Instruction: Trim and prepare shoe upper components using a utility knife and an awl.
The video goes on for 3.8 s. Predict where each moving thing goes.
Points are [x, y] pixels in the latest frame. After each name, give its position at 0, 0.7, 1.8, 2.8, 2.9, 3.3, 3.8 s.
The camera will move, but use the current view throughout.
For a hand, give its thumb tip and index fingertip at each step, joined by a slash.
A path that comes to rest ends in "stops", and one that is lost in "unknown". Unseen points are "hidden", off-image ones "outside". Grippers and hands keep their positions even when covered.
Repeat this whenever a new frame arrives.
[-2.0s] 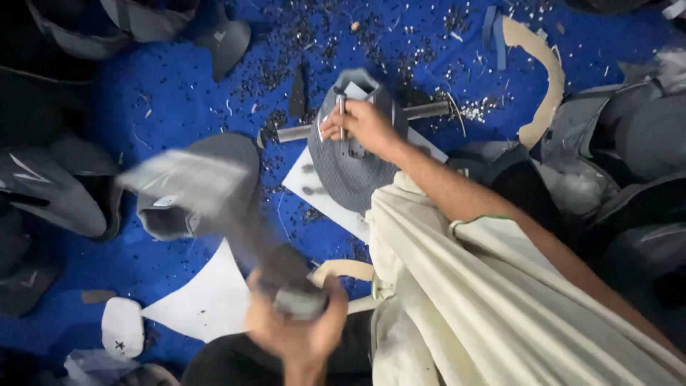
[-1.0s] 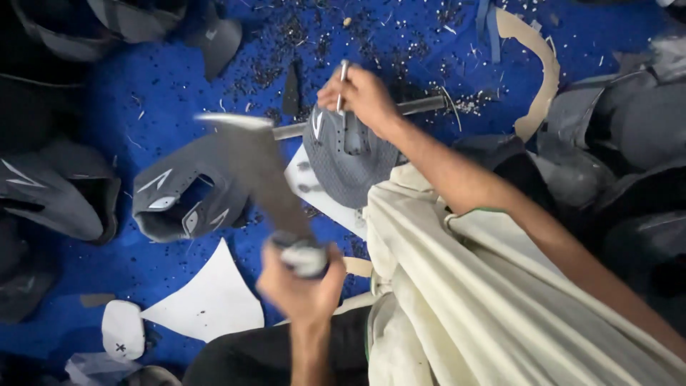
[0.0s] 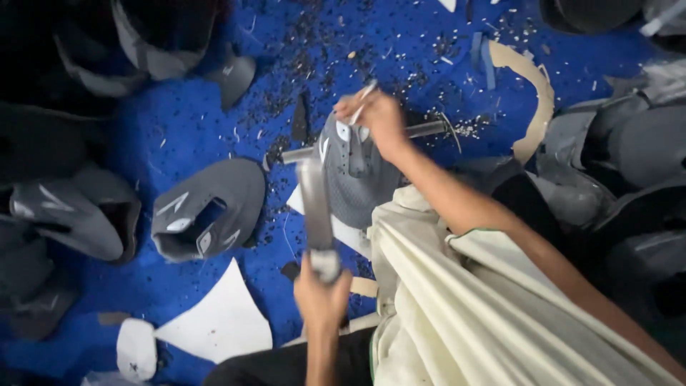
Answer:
flat metal striking bar with wrapped handle: [317, 214] [344, 246] [317, 264] [342, 297] stops
thin metal hole punch: [362, 103] [383, 84] hidden [419, 128] [422, 128] [516, 74] hidden
left hand: [347, 268]/[323, 252] [370, 255]/[333, 228] [351, 320]/[324, 306] [211, 212]/[144, 209] [241, 235]/[215, 229] [162, 256]/[159, 243] [303, 273]/[309, 259]
right hand: [363, 96]/[357, 104] [375, 85]/[369, 86] [394, 95]/[389, 96] [408, 127]/[401, 119] [413, 126]/[406, 121] [494, 79]/[492, 65] [681, 10]/outside

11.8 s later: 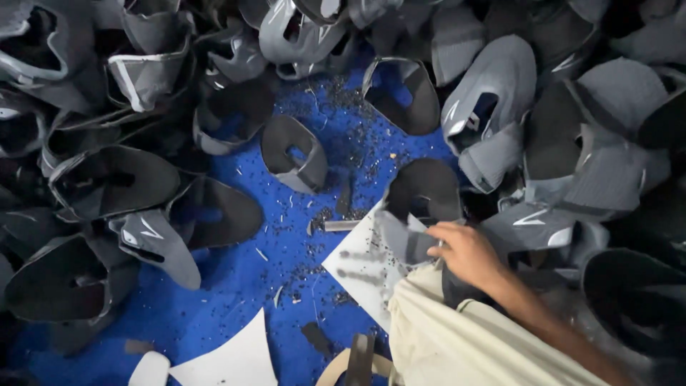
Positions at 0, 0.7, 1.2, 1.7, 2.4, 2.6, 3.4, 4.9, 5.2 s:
flat metal striking bar with wrapped handle: [361, 359] [361, 359] [361, 359] [361, 359] hidden hidden [366, 327] [318, 361] [364, 277]
thin metal hole punch: hidden hidden hidden hidden hidden [434, 218] [538, 235] [391, 234] [397, 230]
gray shoe upper with white accents: [420, 209] [354, 298] [368, 281] [384, 189] [392, 227] [388, 232] stops
gray shoe upper with white accents: [590, 166] [590, 166] [590, 166] [590, 166] [590, 166] [590, 166] [504, 168] hidden hidden
left hand: [369, 376]/[336, 342] [334, 305]/[334, 298] [337, 289]/[334, 281] [350, 214]/[366, 196] [394, 293]/[396, 269] [382, 308]/[385, 284] [383, 365]/[376, 331] [362, 352]/[326, 310] [380, 324]/[363, 315]
right hand: [430, 253]/[427, 235] [471, 229]/[473, 228] [434, 272]/[412, 227] [416, 188]/[395, 170] [435, 267]/[414, 248] [422, 228]/[415, 222] [506, 224]/[536, 203] [388, 236]/[378, 230] [397, 223]/[391, 224]

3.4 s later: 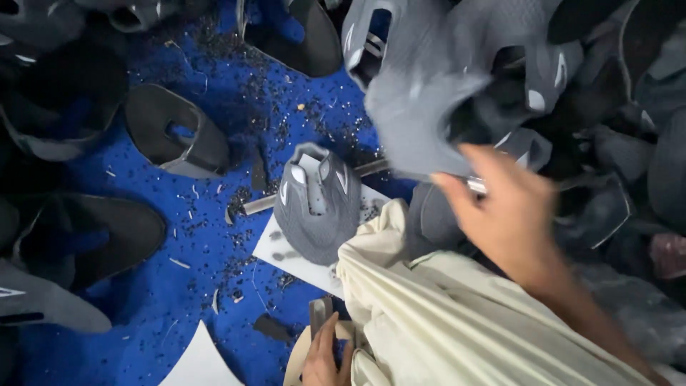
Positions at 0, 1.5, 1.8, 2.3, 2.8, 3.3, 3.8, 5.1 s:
flat metal striking bar with wrapped handle: [320, 320] outside [301, 274] outside [170, 354] [243, 267] [282, 260] outside
thin metal hole punch: [476, 186] [321, 212] [327, 204] [321, 194] [322, 179] [324, 171] [326, 142] [292, 217]
left hand: [349, 347]/[334, 315] [316, 374]/[260, 343] [334, 314]/[313, 311] outside/[261, 385] [315, 335]/[281, 333] [321, 307]/[294, 304] [326, 301]/[306, 302] [306, 333]/[292, 322]
right hand: [440, 180]/[468, 148] [318, 216]/[305, 212] [324, 196]/[318, 199] [321, 197]/[316, 201] [319, 178]/[313, 182] [319, 164]/[316, 171] [323, 146]/[320, 152] [296, 217]/[290, 220]

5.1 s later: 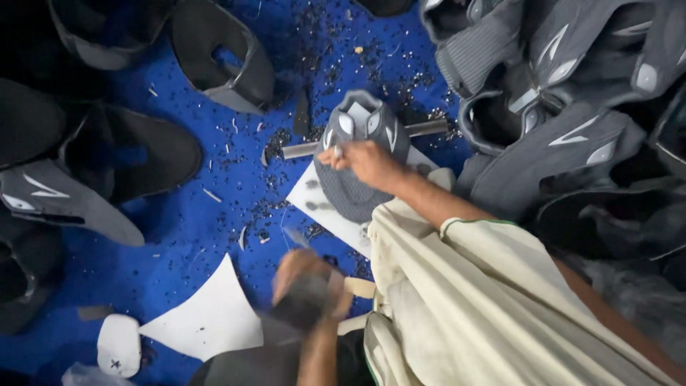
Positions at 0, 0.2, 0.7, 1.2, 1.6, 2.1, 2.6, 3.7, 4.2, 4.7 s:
flat metal striking bar with wrapped handle: [284, 327] [317, 219] [336, 200] [332, 205] [289, 324] [191, 285] [321, 274] [349, 264] stops
thin metal hole punch: [338, 154] [353, 139] [344, 160] [347, 141] [352, 111] [356, 89] [420, 85] hidden hidden hidden
gray shoe upper with white accents: [223, 54] [223, 54] [223, 54] [223, 54] [223, 54] [223, 54] [223, 54] [374, 129] [361, 54] [369, 150]
left hand: [342, 270]/[328, 257] [346, 259]/[326, 255] [353, 246]/[328, 235] [355, 239]/[329, 227] [347, 251]/[306, 236] [342, 246]/[305, 246] [337, 320]/[311, 301] [382, 216]/[393, 187] [332, 78]/[332, 56] [357, 220]/[375, 189]
right hand: [342, 154]/[336, 157] [343, 136]/[337, 140] [344, 148]/[336, 143] [350, 133]/[341, 130] [350, 114]/[342, 115] [349, 85]/[347, 91] [415, 76]/[404, 80] [397, 150]/[391, 131] [393, 59]/[378, 29] [415, 189]/[391, 153]

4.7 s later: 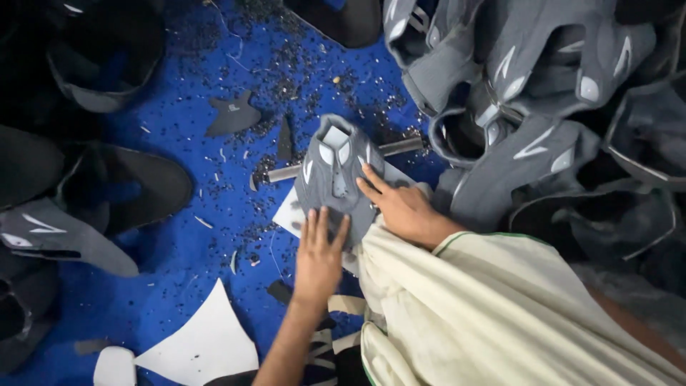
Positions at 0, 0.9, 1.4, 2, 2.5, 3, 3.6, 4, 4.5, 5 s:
flat metal striking bar with wrapped handle: [322, 345] [295, 295] [317, 248] [329, 234] [303, 274] [290, 325] [321, 225] [271, 266] [316, 230] outside
thin metal hole punch: hidden [342, 182] [356, 170] [342, 190] [341, 172] [345, 158] [339, 150] [323, 166] stops
left hand: [334, 249]/[348, 218] [332, 365]/[279, 322] [346, 297]/[324, 289] [346, 285]/[322, 274] [333, 276]/[317, 273] [342, 275]/[317, 265] [342, 246]/[315, 239] [326, 306]/[302, 305] [334, 283]/[310, 277] [291, 353]/[263, 358]
right hand: [388, 214]/[362, 182] [340, 188]/[335, 188] [347, 170]/[338, 174] [341, 187]/[336, 187] [342, 172]/[336, 173] [342, 160]/[333, 161] [343, 146]/[333, 141] [320, 167]/[318, 167] [321, 189]/[312, 186] [317, 166]/[315, 171]

